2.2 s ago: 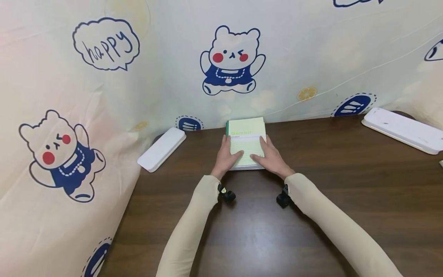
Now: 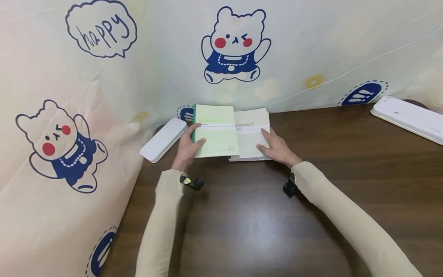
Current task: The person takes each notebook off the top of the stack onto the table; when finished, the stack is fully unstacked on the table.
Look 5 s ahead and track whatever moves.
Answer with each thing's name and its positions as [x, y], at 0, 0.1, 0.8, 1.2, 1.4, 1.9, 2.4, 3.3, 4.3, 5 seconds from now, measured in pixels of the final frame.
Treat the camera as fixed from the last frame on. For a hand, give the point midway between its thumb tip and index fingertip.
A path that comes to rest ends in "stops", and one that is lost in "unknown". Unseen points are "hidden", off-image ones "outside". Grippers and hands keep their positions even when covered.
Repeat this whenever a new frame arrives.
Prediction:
green notebook: [216, 131] [209, 133] [210, 142] stops
beige notebook: [251, 133] [251, 133] [251, 133] [251, 133] [251, 133] [251, 133] [251, 133] [262, 137] [299, 134] [298, 135]
left hand: [196, 132] [191, 134] [192, 144] [192, 146] [192, 146] [219, 133] [232, 137] [227, 137] stops
right hand: [254, 137] [255, 136] [254, 137] [254, 137] [254, 137] [254, 138] [253, 137] [274, 135] [308, 137] [309, 141]

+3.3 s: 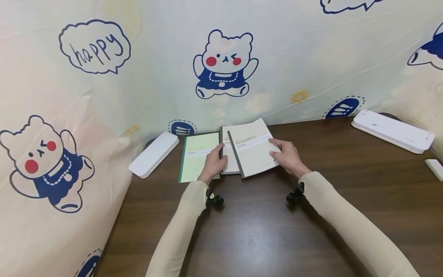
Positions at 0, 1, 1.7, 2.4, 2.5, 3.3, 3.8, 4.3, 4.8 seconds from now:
beige notebook: [253, 148] [287, 144] stops
beige notebook: [231, 151] [231, 151] [231, 151] [231, 151] [231, 151] [243, 147] [252, 149] [321, 127] [342, 142]
right hand: [264, 146] [296, 147] [297, 151] [250, 148] [245, 151] [250, 150] [258, 148] [330, 133] [349, 146]

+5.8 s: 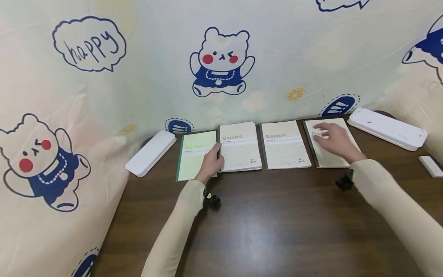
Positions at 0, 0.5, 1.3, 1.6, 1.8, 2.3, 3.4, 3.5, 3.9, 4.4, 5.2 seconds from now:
beige notebook: [239, 145] [239, 145] [238, 144] [238, 145] [235, 145] [198, 173] [195, 213] stops
left hand: [215, 148] [214, 148] [217, 142] [220, 142] [214, 143] [177, 176] [173, 215] [173, 214] [199, 162] [220, 148] [216, 147]
right hand: [307, 133] [243, 151] [242, 152] [242, 152] [244, 152] [245, 152] [245, 151] [245, 152] [245, 154] [244, 150] [248, 145]

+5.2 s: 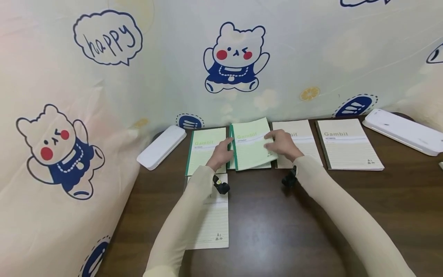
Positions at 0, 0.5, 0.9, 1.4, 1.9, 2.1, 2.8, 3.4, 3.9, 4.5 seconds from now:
green notebook: [253, 144] [261, 144] [275, 183] [266, 206] [260, 203] stops
green notebook: hidden [247, 145] [247, 145] [247, 145] [247, 145] [247, 145] [247, 145] [249, 145] [254, 145] [256, 141]
right hand: [258, 143] [268, 144] [284, 183] [274, 206] [266, 201] [264, 201] [256, 151] [252, 148] [255, 144] [259, 138]

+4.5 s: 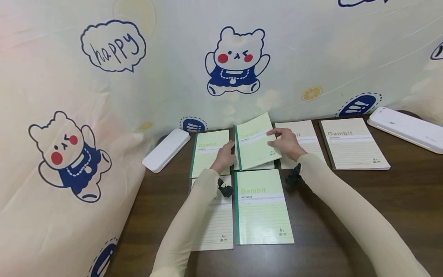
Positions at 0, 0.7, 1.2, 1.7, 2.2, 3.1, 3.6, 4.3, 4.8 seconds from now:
green notebook: [258, 142] [310, 166] [336, 201] [325, 206] stops
right hand: [262, 139] [318, 163] [345, 200] [334, 204] [333, 207] [284, 154] [256, 149] [256, 148] [261, 142]

